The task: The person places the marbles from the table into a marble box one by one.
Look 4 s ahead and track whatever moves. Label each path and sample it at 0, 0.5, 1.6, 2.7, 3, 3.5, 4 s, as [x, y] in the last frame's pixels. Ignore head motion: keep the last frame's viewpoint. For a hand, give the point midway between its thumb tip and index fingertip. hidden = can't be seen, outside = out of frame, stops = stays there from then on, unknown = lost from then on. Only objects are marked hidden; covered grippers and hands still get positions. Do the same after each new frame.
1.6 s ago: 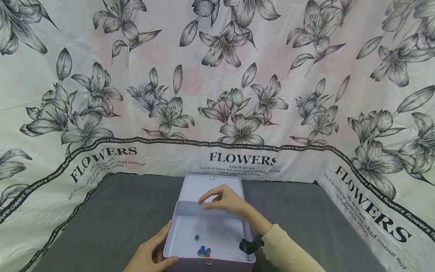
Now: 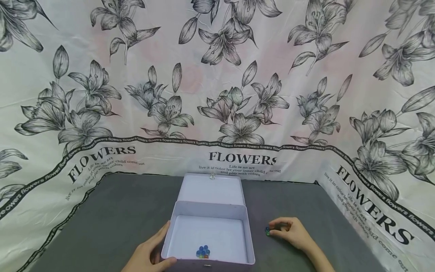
green glass marble: [268, 233] [267, 233] [267, 211] [241, 178] [221, 177] [204, 185] [197, 201]
right hand: [272, 227] [271, 233] [271, 210] [246, 178] [227, 177] [209, 185] [201, 199]

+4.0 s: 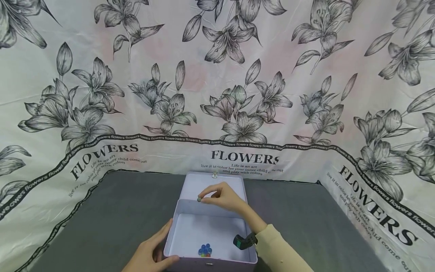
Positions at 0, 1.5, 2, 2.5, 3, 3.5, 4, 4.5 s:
green glass marble: [199, 199] [198, 248] stops
blue glass marble: [267, 227] [267, 227] [267, 227] [267, 227] [267, 227] [265, 227] [266, 227] [266, 209]
right hand: [203, 198] [201, 216] [249, 194] [283, 215] [272, 226] [269, 227] [269, 227] [270, 209]

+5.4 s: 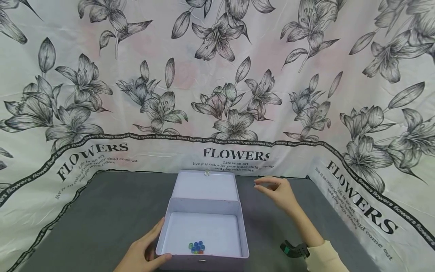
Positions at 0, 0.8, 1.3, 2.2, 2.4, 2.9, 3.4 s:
blue glass marble: [255, 184] [210, 172] [197, 186] [185, 219] [186, 227] [186, 231] [187, 243]
right hand: [258, 184] [215, 173] [203, 185] [190, 217] [190, 224] [191, 228] [198, 204]

